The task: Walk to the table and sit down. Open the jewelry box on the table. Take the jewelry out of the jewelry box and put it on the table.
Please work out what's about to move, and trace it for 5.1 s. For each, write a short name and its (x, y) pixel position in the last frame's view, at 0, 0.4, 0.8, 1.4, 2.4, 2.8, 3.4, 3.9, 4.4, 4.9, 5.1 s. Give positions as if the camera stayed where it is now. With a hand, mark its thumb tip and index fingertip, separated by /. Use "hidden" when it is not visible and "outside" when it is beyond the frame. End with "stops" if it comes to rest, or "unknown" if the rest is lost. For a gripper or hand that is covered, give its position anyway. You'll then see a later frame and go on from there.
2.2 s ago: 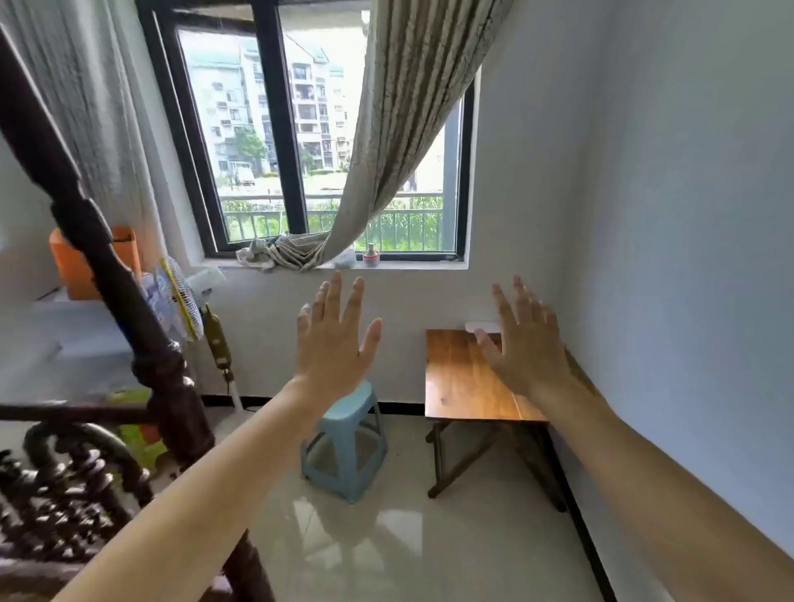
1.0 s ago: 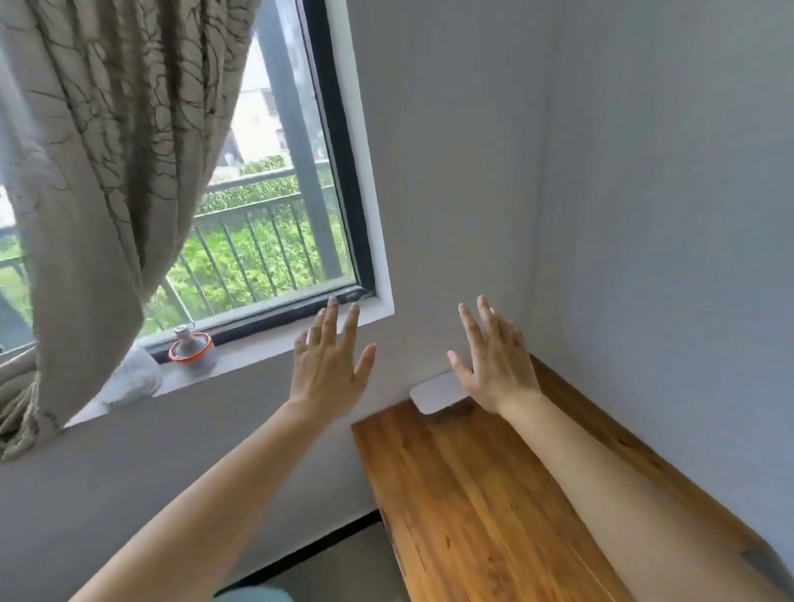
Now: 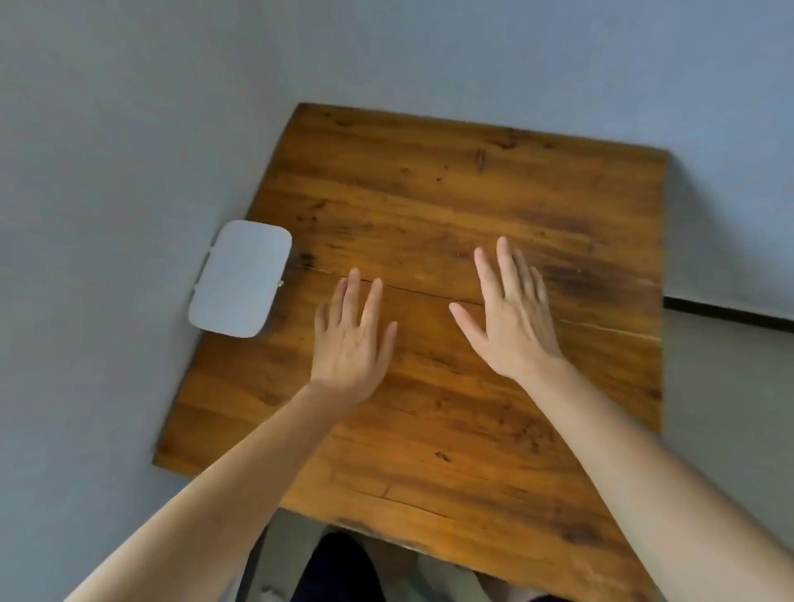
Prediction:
clear jewelry box with white lid: (242, 279) (242, 279) (242, 279) (242, 279) (382, 385) (365, 411) (360, 399) (350, 408) (329, 423) (324, 430) (324, 430)
gold chain with red pendant: hidden hidden hidden hidden hidden outside outside outside outside outside (307, 584)
left hand: (395, 320)/(376, 279) (388, 339)/(377, 308) (339, 419)/(337, 377) (312, 359)/(287, 315) (365, 444)/(346, 381) (274, 383)/(287, 351) (305, 377)/(289, 335) (303, 372)/(296, 335) (325, 468)/(308, 410) (330, 443)/(332, 412) (327, 442)/(319, 427)
right hand: (456, 303)/(484, 251) (457, 332)/(476, 295) (410, 423)/(436, 375) (407, 432)/(435, 385) (387, 461)/(424, 421) (373, 481)/(412, 420) (350, 497)/(391, 424) (335, 516)/(364, 442) (362, 461)/(369, 405) (358, 443)/(350, 405) (356, 438)/(345, 399)

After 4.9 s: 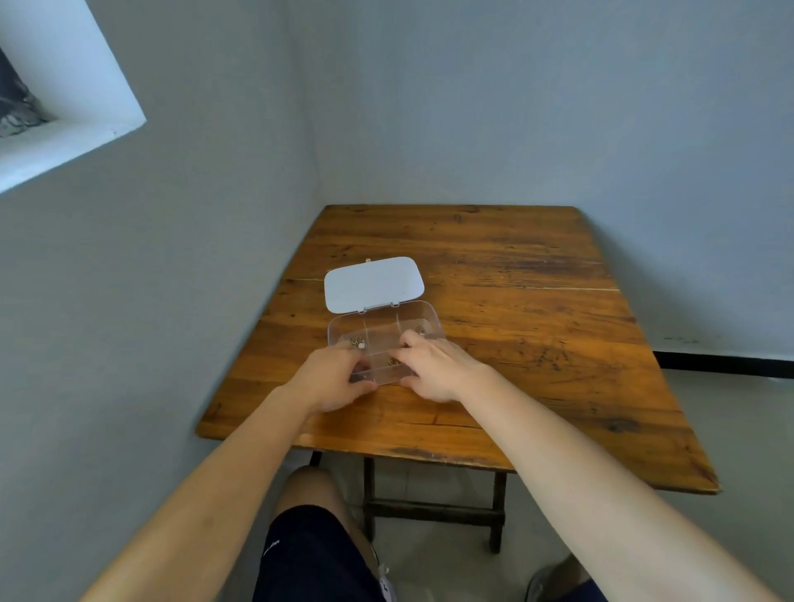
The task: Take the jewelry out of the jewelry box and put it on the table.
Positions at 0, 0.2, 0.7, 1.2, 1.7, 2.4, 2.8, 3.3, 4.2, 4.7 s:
silver chain necklace with white pendant: hidden hidden (359, 374) (354, 352) (495, 303) (515, 404) stops
gold chain with red pendant: (401, 358) (399, 361) (395, 366) (400, 337) (488, 369) (588, 406) stops
left hand: (377, 383)/(376, 364) (374, 382)/(366, 371) (373, 387)/(373, 376) (363, 345)/(358, 338) (495, 286)/(488, 286) (502, 360)/(496, 346) (391, 339)/(388, 325) (362, 352)/(360, 329) (359, 354)/(366, 345) (356, 349)/(363, 346)
right hand: (404, 377)/(392, 350) (400, 374)/(387, 348) (384, 375)/(387, 363) (393, 341)/(394, 332) (552, 308)/(550, 299) (585, 376)/(584, 361) (471, 351)/(470, 328) (422, 376)/(416, 335) (419, 376)/(412, 365) (411, 375)/(411, 366)

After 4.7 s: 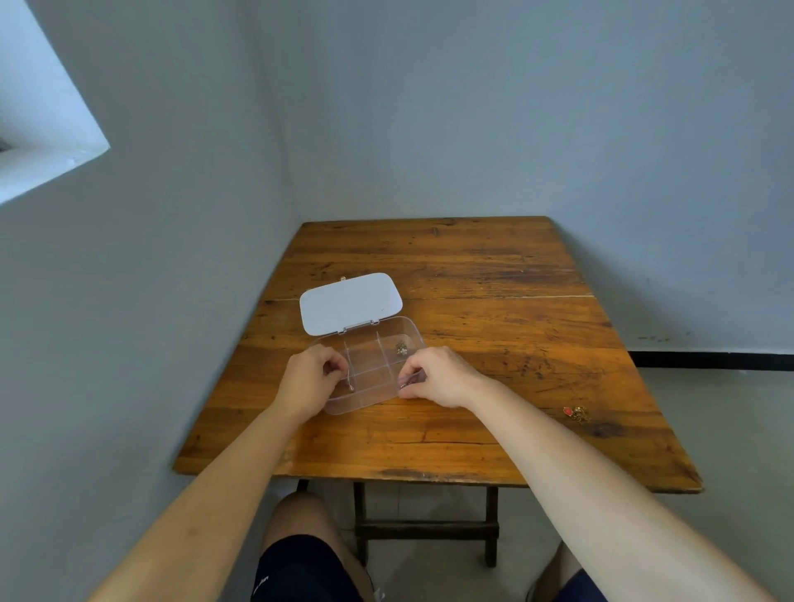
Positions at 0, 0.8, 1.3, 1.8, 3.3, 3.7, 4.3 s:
silver chain necklace with round pendant: (346, 379) (377, 324) (486, 340) (507, 373) stops
small silver jewelry piece: (407, 382) (443, 330) (561, 339) (560, 381) stops
thin pale chain necklace: (402, 349) (402, 349) (402, 349) (402, 349) (398, 364) (398, 357) hidden
left hand: (341, 370)/(348, 366) (369, 302)/(367, 297) (485, 318)/(486, 315) (502, 367)/(503, 351) (346, 363)/(360, 349) (354, 357)/(361, 347) (448, 328)/(436, 309)
right hand: (398, 393)/(398, 383) (448, 315)/(447, 310) (570, 320)/(569, 313) (575, 363)/(569, 351) (393, 367)/(391, 353) (395, 355)/(395, 352) (544, 288)/(539, 284)

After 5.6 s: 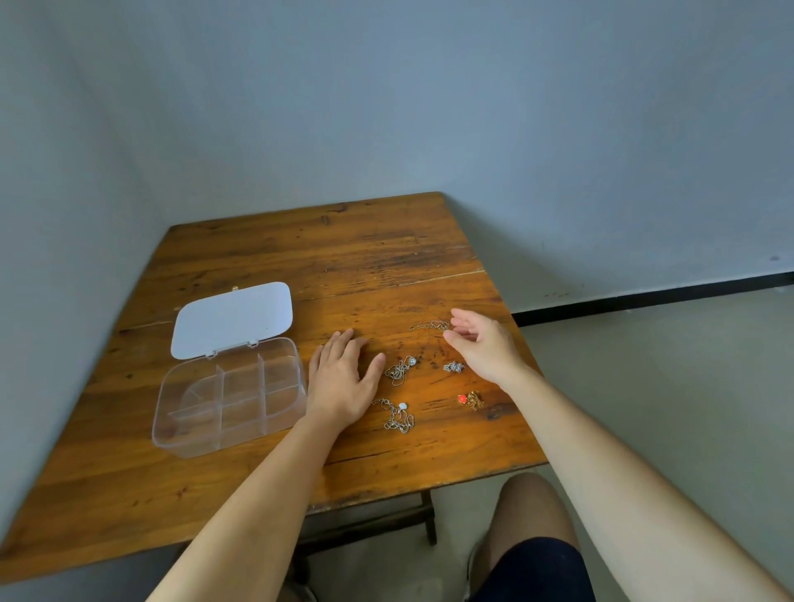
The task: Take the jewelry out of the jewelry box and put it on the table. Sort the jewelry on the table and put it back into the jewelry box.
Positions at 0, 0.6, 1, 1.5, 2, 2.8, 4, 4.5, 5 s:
silver chain necklace with white pendant: (397, 417) (397, 417) (397, 417) (399, 414) (380, 413) (222, 396) (238, 427) stops
gold chain with red pendant: (469, 400) (469, 400) (469, 400) (460, 404) (451, 409) hidden (293, 409) stops
silver chain necklace with round pendant: (401, 369) (401, 369) (401, 369) (401, 369) (401, 369) (401, 369) (401, 369) (403, 368) (397, 385)
left hand: (379, 352)/(367, 336) (390, 408)/(378, 392) (407, 425)/(389, 394) (391, 416)/(387, 411) (372, 407)/(370, 408) (214, 378)/(209, 377) (400, 385)/(394, 357) (409, 365)/(395, 343) (388, 391)/(390, 390)
right hand: (448, 333)/(453, 310) (459, 405)/(468, 385) (456, 400)/(474, 390) (450, 405)/(463, 403) (453, 411)/(456, 406) (269, 374)/(272, 368) (448, 375)/(460, 354) (444, 370)/(458, 354) (448, 378)/(450, 378)

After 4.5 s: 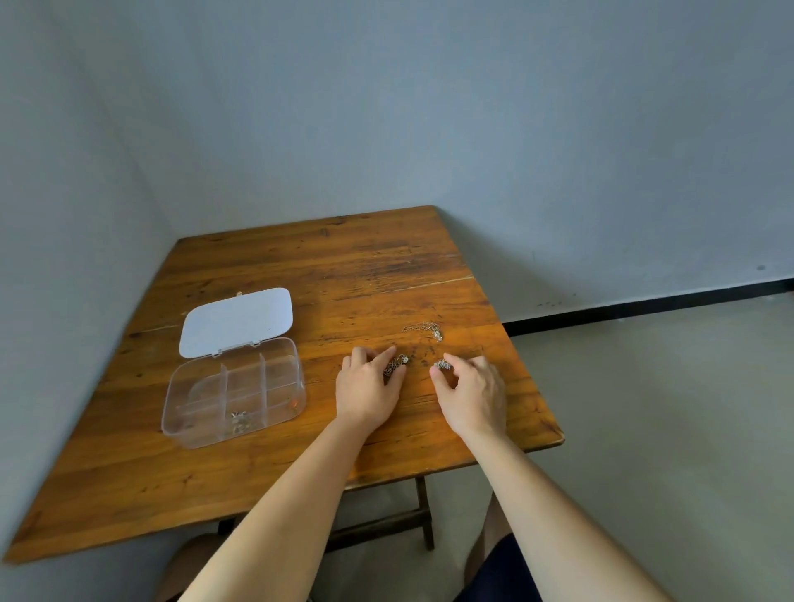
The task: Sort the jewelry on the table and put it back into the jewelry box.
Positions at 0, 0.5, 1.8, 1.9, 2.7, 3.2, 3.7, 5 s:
silver chain necklace with round pendant: (397, 365) (391, 381) (230, 376) (237, 384) stops
small silver jewelry piece: (443, 365) hidden (288, 355) (285, 367) stops
thin pale chain necklace: (433, 331) (433, 331) (433, 331) (433, 331) (433, 331) (427, 332) hidden (411, 262)
left hand: (402, 361)/(389, 342) (382, 385)/(384, 384) (212, 351)/(214, 350) (217, 356)/(217, 354) (364, 340)/(357, 317) (373, 366)/(367, 348) (372, 366)/(364, 348) (389, 308)/(379, 301)
right hand: (435, 365)/(448, 352) (439, 373)/(441, 373) (278, 334)/(280, 331) (283, 335)/(283, 331) (427, 352)/(431, 338) (418, 330)/(438, 319) (420, 335)/(424, 338) (416, 241)/(422, 242)

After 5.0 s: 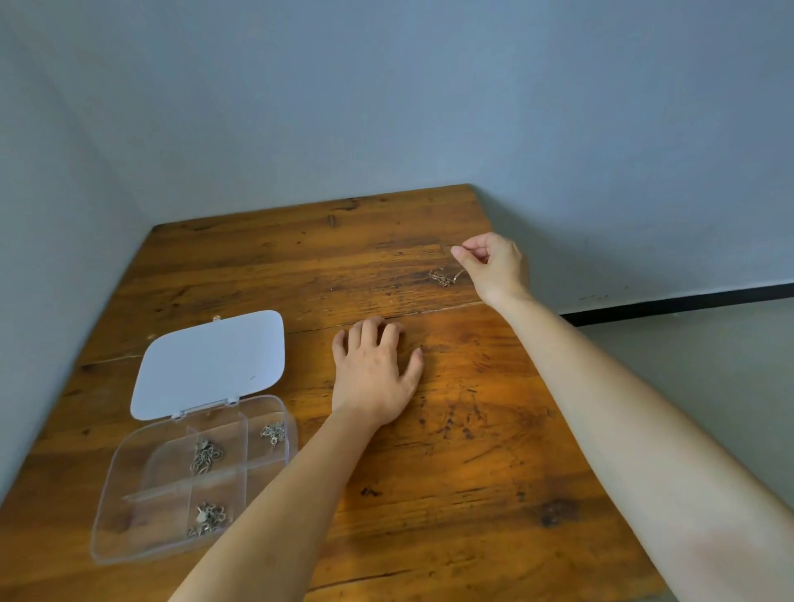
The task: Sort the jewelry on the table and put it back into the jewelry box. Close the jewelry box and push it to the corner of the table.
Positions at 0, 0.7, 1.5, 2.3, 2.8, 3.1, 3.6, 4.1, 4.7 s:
clear jewelry box with white lid: (198, 459) (198, 459) (198, 459) (204, 478) (190, 514) (212, 510) (212, 495) (141, 412) (73, 376)
left hand: (416, 347)/(401, 330) (415, 351)/(398, 327) (145, 449)/(122, 417) (92, 370)/(46, 361) (19, 500)/(19, 437) (122, 569)/(99, 490) (179, 553)/(215, 470) (137, 435)/(129, 397) (98, 383)/(56, 370)
right hand: (455, 247)/(462, 247) (465, 334)/(494, 285) (173, 517)/(256, 385) (191, 582)/(271, 385) (183, 446)/(235, 316) (247, 537)/(272, 419) (254, 569)/(288, 432) (213, 562)/(269, 433) (217, 556)/(269, 430)

